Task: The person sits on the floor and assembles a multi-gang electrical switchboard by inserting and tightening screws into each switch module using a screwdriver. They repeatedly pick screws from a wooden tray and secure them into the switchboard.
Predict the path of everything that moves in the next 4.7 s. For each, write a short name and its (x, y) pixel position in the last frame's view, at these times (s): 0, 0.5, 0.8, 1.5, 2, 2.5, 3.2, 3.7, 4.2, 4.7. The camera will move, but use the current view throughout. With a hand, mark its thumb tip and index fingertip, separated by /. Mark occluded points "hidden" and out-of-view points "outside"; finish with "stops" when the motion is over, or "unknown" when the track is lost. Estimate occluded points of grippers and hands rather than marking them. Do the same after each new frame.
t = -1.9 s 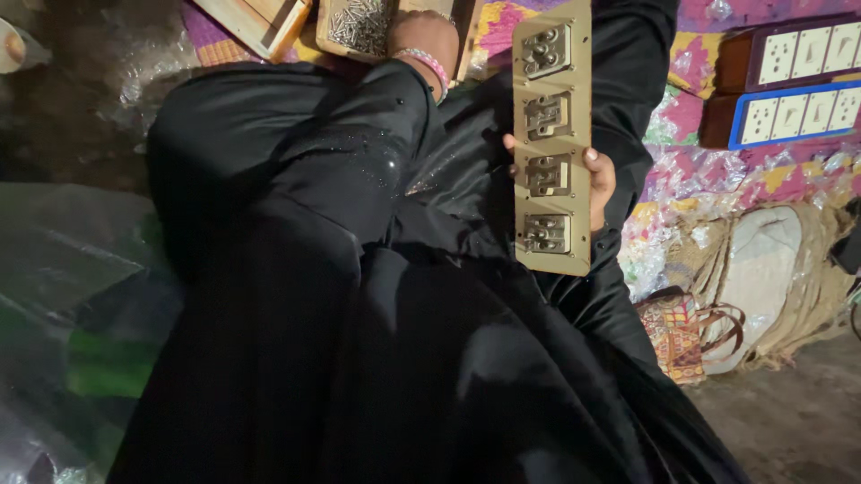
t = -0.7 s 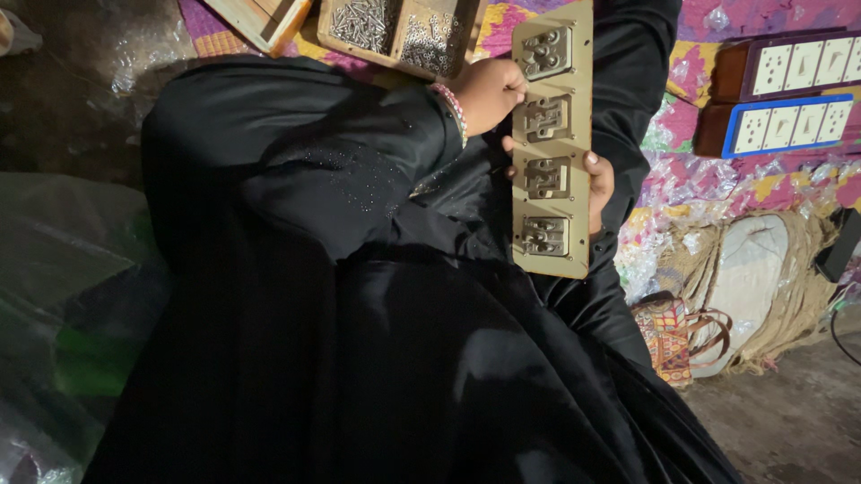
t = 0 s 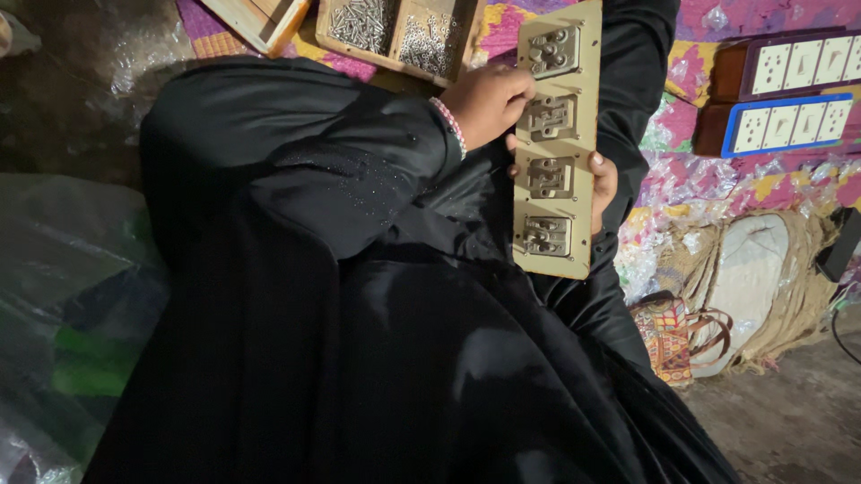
four-gang switchboard panel: (556, 142) (556, 142) (555, 142) (554, 143) (556, 144) (551, 143) (543, 143) (536, 146) stops
left hand: (524, 97)/(526, 93) (520, 98)/(524, 85) (518, 99)/(520, 85) (521, 98)/(519, 83) (520, 96)/(522, 82) (513, 87)/(514, 81) (503, 89)/(507, 81) (501, 91)/(498, 86) stops
right hand: (596, 153)/(541, 116) (595, 152)/(537, 115) (593, 153)/(536, 117) (593, 154)/(537, 118) (594, 154)/(540, 118) (591, 155)/(534, 121) (576, 154)/(529, 124) (563, 178)/(527, 149) (562, 179)/(529, 145) (561, 180)/(535, 145)

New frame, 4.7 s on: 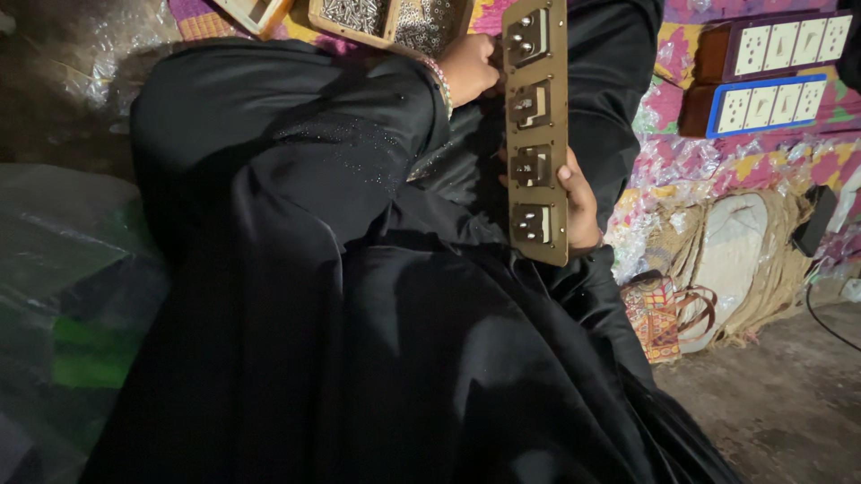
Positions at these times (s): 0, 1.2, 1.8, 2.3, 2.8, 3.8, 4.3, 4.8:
left hand: (494, 72)/(492, 67) (444, 32)/(440, 29) (442, 27)/(438, 27) (487, 72)/(483, 78) (499, 119)/(494, 125) (511, 122)/(503, 121) (521, 132)/(516, 128) (519, 132)/(514, 127)
right hand: (564, 167)/(536, 131) (569, 157)/(519, 132) (572, 157)/(520, 133) (575, 157)/(525, 130) (582, 166)/(528, 134) stops

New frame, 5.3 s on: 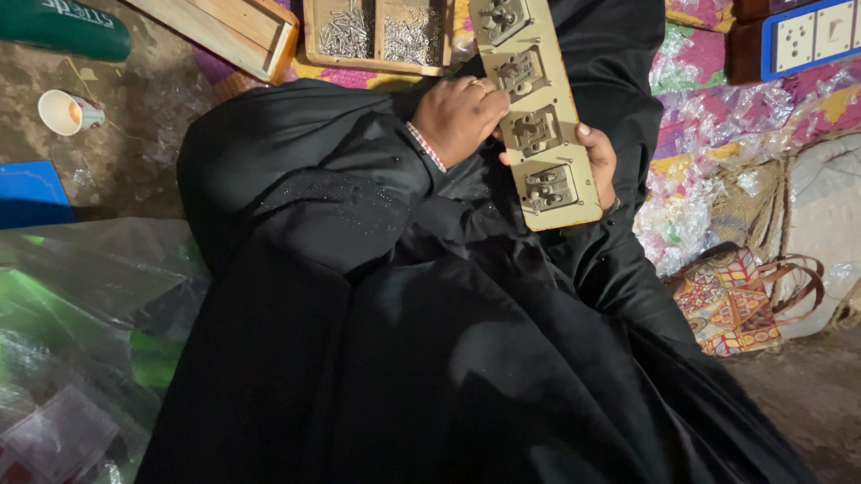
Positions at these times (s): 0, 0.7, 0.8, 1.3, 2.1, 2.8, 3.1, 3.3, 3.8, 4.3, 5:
four-gang switchboard panel: (533, 100) (531, 99) (530, 99) (529, 99) (526, 99) (524, 99) (519, 106) (514, 107) (508, 107) (517, 103) (506, 101)
left hand: (501, 112)/(501, 103) (497, 102)/(492, 93) (498, 105)/(491, 93) (493, 103)/(490, 90) (494, 104)/(490, 88) (473, 80)/(468, 65) (476, 86)/(478, 59) (479, 86)/(478, 61) (482, 84)/(483, 62) (467, 68)/(465, 54) (419, 27)/(417, 25)
right hand: (581, 125)/(523, 109) (578, 127)/(520, 107) (577, 126)/(519, 106) (576, 126)/(521, 108) (574, 126)/(516, 109) (572, 126)/(514, 108) (564, 133)/(515, 109) (559, 141)/(517, 106) (548, 145)/(520, 111) (560, 137)/(510, 125) (561, 136)/(506, 126)

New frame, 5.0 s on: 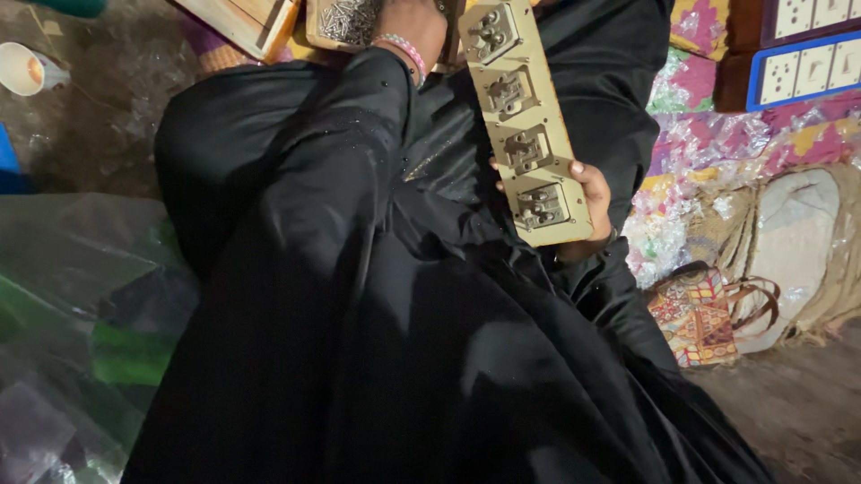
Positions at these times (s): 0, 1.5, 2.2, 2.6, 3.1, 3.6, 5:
four-gang switchboard panel: (521, 118) (516, 110) (525, 107) (525, 108) (526, 107) (523, 107) (537, 129)
left hand: (427, 25)/(426, 22) (496, 125)/(493, 127) (498, 128)/(499, 121) (496, 125)/(491, 113) (495, 126)/(490, 111) (489, 122)/(490, 113) outside
right hand: (574, 161)/(516, 143) (569, 151)/(510, 133) (581, 150)/(520, 139) (580, 152)/(522, 140) (581, 153)/(523, 141) (579, 153)/(517, 143) (570, 177)/(545, 117)

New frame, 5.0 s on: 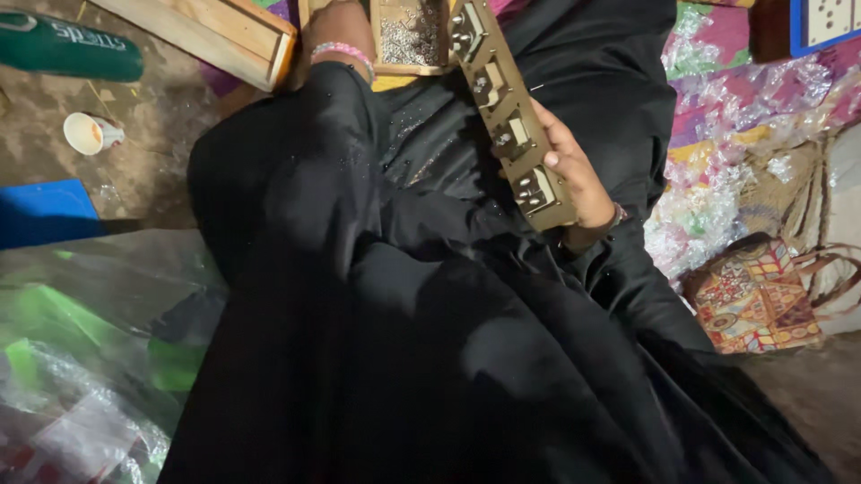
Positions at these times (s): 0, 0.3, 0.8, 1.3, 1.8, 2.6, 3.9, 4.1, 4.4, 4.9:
four-gang switchboard panel: (509, 110) (508, 108) (502, 102) (498, 113) (490, 130) (493, 102) (494, 92) (495, 94) (504, 99) (505, 101)
left hand: (355, 21)/(353, 25) (363, 11)/(359, 14) (352, 25)/(344, 15) (351, 3)/outside (489, 105)/(483, 102) (424, 35)/(419, 30) (431, 31)/(428, 28) (475, 71)/(470, 69) (497, 87)/(492, 84) (497, 81)/(493, 81)
right hand: (546, 151)/(520, 97) (529, 161)/(518, 109) (512, 171)/(509, 114) (498, 185)/(508, 126) (483, 185)/(495, 126) (506, 169)/(501, 111) (541, 132)/(516, 76) (533, 134)/(512, 80) stops

